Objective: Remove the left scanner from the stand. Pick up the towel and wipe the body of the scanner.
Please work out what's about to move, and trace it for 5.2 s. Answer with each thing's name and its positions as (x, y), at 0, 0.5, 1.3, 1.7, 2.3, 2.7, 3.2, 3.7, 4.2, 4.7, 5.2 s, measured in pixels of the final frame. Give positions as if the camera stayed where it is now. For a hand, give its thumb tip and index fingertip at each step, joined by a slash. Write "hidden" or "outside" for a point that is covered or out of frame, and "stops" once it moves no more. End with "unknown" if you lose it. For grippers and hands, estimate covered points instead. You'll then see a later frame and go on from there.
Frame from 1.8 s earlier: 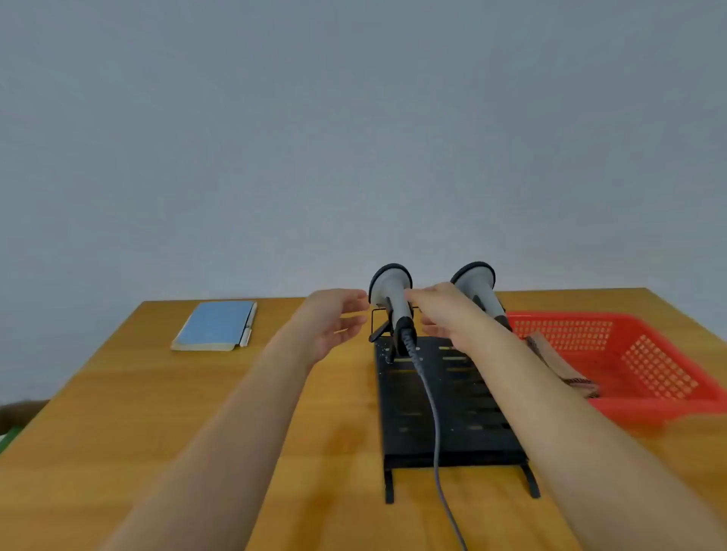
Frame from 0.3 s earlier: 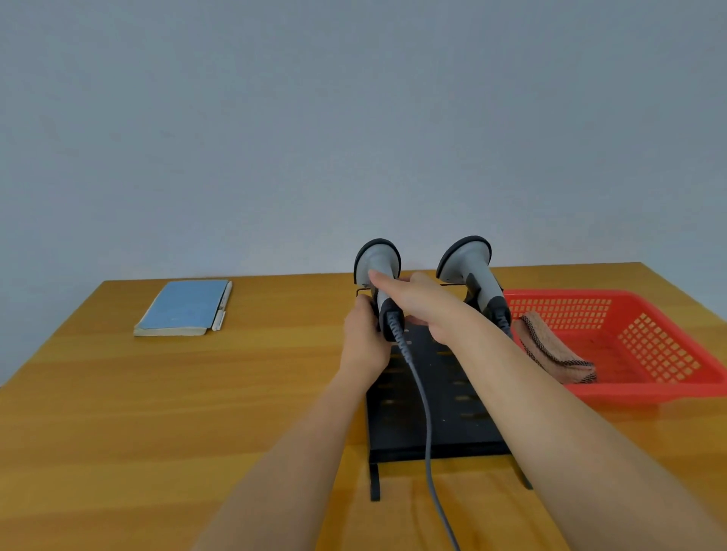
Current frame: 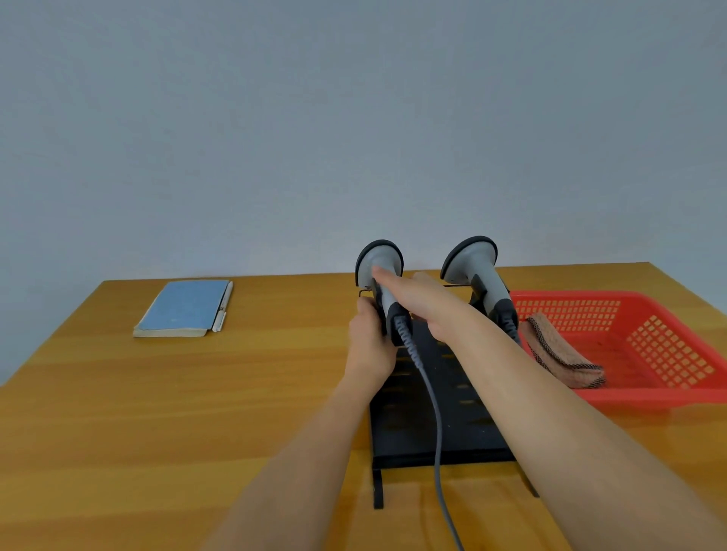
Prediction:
grey corded barcode scanner: (386, 285) (386, 272) (408, 248) (415, 255) (427, 306) (426, 339) (430, 389) (414, 404) (411, 414) (424, 405) (424, 406)
left hand: (388, 324)/(381, 313) (390, 323)/(382, 315) (387, 321)/(370, 313) (392, 333)/(360, 293) (338, 325)/(321, 314) (330, 330)/(320, 326) (287, 303)/(329, 323) (246, 259)/(335, 294) (246, 236)/(345, 275) (249, 239)/(335, 275) (250, 237)/(332, 273)
right hand: (370, 263)/(389, 286) (380, 258)/(384, 281) (399, 226)/(402, 273) (417, 245)/(394, 266) (434, 289)/(392, 314) (434, 326)/(390, 344) (402, 385)/(386, 390) (383, 420)/(385, 423) (371, 441)/(383, 429) (386, 431)/(386, 412) (389, 424)/(381, 405)

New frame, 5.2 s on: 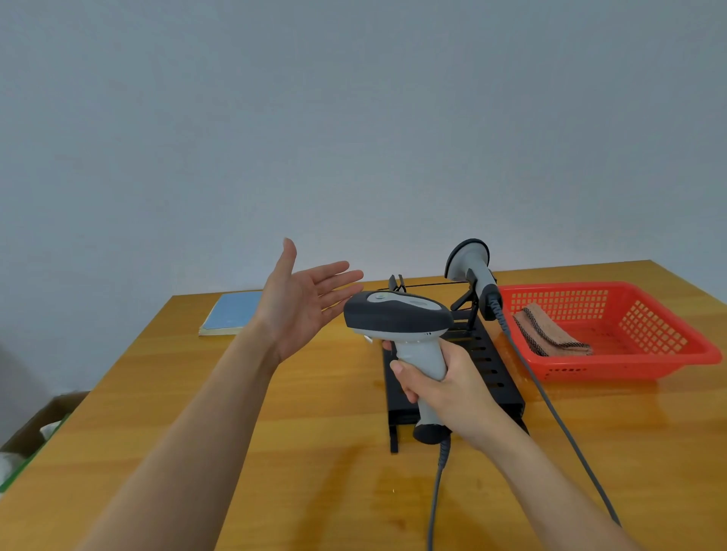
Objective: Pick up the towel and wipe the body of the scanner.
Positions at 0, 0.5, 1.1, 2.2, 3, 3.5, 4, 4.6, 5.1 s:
grey corded barcode scanner: (416, 349) (415, 350) (420, 348) (422, 352) (422, 349) (427, 347) stops
left hand: (293, 240)/(350, 267) (295, 239)/(352, 266) (296, 241)/(352, 266) (295, 241)/(352, 267) (292, 240)/(348, 267) (290, 240)/(343, 262) (290, 239)/(343, 261) (289, 238)/(343, 262) (333, 275)/(354, 292)
right hand: (391, 362)/(385, 351) (390, 365)/(384, 356) (396, 361)/(386, 347) (395, 370)/(371, 347) (394, 366)/(371, 344) (394, 364)/(379, 339) (395, 365)/(386, 352) (398, 370)/(384, 354) (402, 353)/(390, 333)

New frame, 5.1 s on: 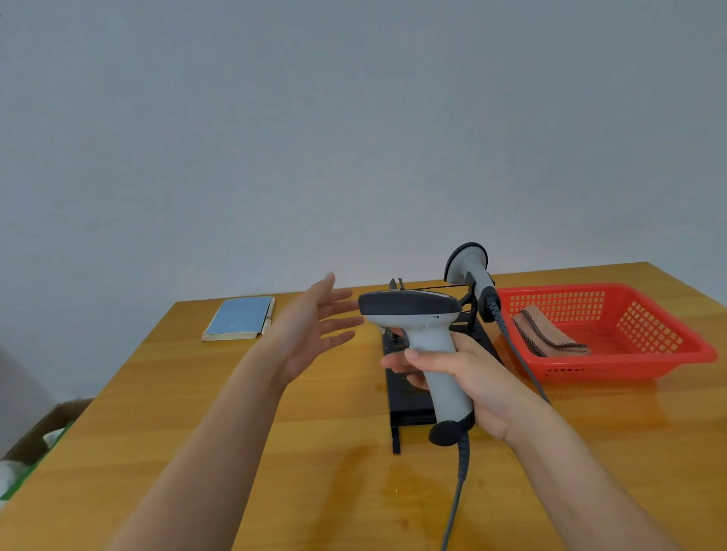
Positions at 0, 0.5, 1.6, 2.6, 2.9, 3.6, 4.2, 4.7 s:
grey corded barcode scanner: (431, 347) (444, 332) (469, 302) (491, 269) (487, 267) (474, 265) (430, 269) (402, 280)
beige towel with checkered trim: (548, 334) (548, 334) (548, 334) (537, 335) (535, 338) (552, 280) (515, 263) (467, 295)
left hand: (335, 279)/(355, 296) (407, 353)/(408, 342) (495, 311)/(476, 313) (504, 279)/(500, 279) (503, 277)/(497, 278) (491, 276)/(486, 277) (450, 278)/(445, 282) (422, 293)/(421, 295)
right hand: (402, 353)/(391, 334) (421, 331)/(411, 326) (507, 289)/(473, 301) (528, 317)/(520, 317) (524, 311)/(520, 317) (541, 256)/(562, 245) (526, 209)/(523, 228) (479, 223)/(468, 250)

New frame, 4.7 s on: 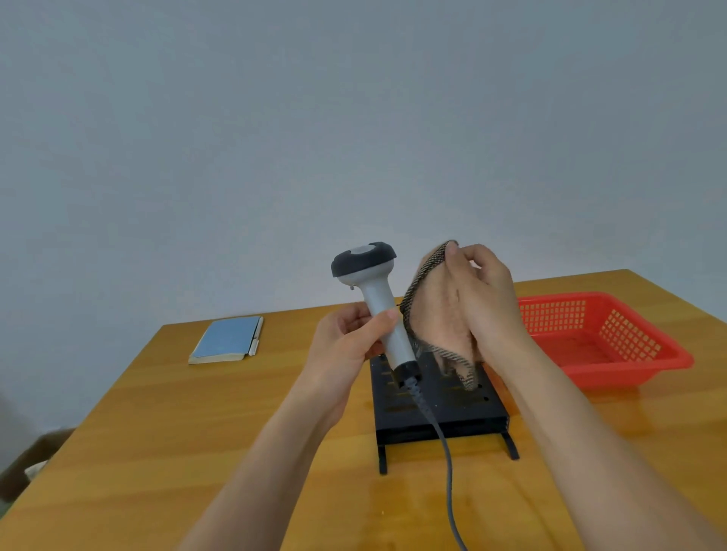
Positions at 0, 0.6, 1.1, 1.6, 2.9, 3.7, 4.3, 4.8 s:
grey corded barcode scanner: (378, 299) (374, 312) (375, 318) (378, 319) (379, 307) (379, 301) stops
beige towel with checkered trim: (438, 312) (430, 330) (427, 324) (414, 319) (419, 331) (424, 321) (420, 329) (412, 320)
left hand: (396, 311)/(398, 313) (391, 327)/(391, 324) (398, 332)/(392, 328) (404, 339)/(397, 331) (405, 329)/(381, 321) (395, 321)/(394, 313) (388, 318)/(400, 315) (385, 321)/(404, 321)
right hand: (450, 240)/(442, 266) (433, 268)/(431, 289) (425, 274)/(417, 276) (392, 305)/(397, 285) (409, 312)/(384, 314) (413, 287)/(402, 283) (405, 309)/(386, 309) (404, 300)/(385, 297)

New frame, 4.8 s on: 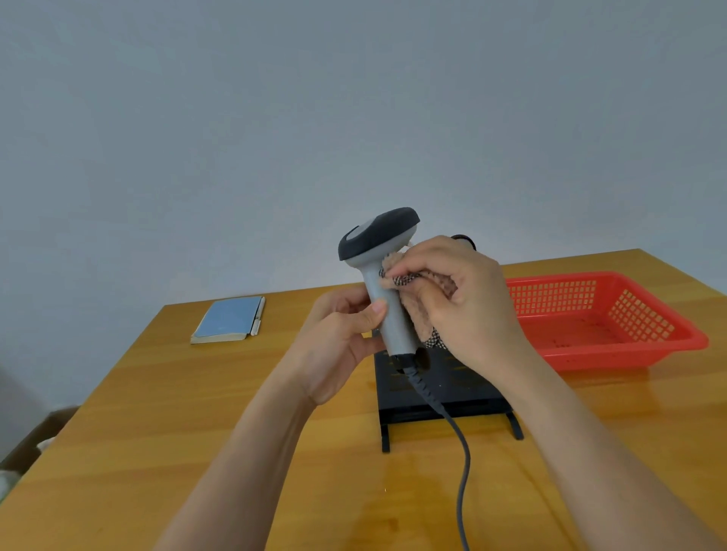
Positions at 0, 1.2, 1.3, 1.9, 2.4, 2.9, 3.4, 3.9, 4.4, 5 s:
left hand: (389, 298)/(409, 298) (369, 291)/(397, 282) (368, 293)/(396, 281) (369, 296)/(395, 288) (365, 293)/(397, 288) (361, 285)/(397, 278) (364, 283)/(399, 278) (365, 278)/(397, 274) (372, 284)/(402, 282) (381, 293)/(397, 277)
right hand: (408, 276)/(389, 273) (417, 259)/(407, 254) (414, 252)/(407, 237) (406, 270)/(396, 254) (424, 263)/(416, 251) (419, 286)/(406, 276) (412, 283)/(415, 278) (407, 276)/(403, 261) (416, 262)/(407, 243) (408, 272)/(396, 251)

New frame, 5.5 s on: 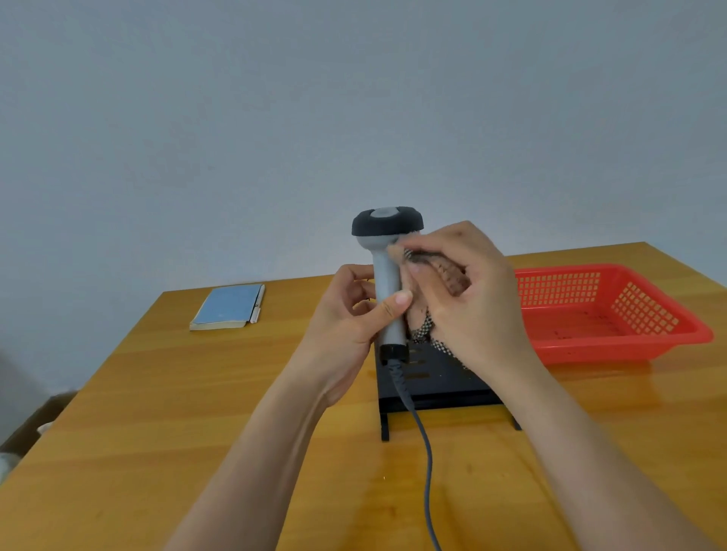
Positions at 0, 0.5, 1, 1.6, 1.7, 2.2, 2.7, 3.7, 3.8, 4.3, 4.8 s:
grey corded barcode scanner: (387, 273) (379, 262) (387, 258) (401, 273) (407, 272) (426, 276) (423, 275) (415, 286) (412, 288) (407, 284) (405, 281)
beige towel with checkered trim: (427, 290) (432, 305) (431, 308) (374, 280) (378, 278) (372, 282) (390, 283) (400, 292) (385, 295) (404, 281) (357, 287)
left hand: (410, 292)/(394, 276) (386, 283)/(390, 265) (386, 280)/(406, 262) (422, 299)/(412, 264) (435, 307)/(412, 259) (365, 252)/(359, 230) (387, 268)/(399, 240) (382, 283)/(416, 269) (366, 281)/(404, 270) (389, 276)/(402, 248) (348, 254)/(338, 240)
right hand: (415, 263)/(399, 242) (431, 256)/(442, 257) (424, 242)/(399, 265) (391, 256)/(380, 256) (401, 251)/(383, 254) (445, 245)/(414, 251) (437, 245)/(396, 245) (412, 266)/(378, 257) (419, 261)/(375, 258) (410, 263)/(371, 261) (409, 257)/(370, 259)

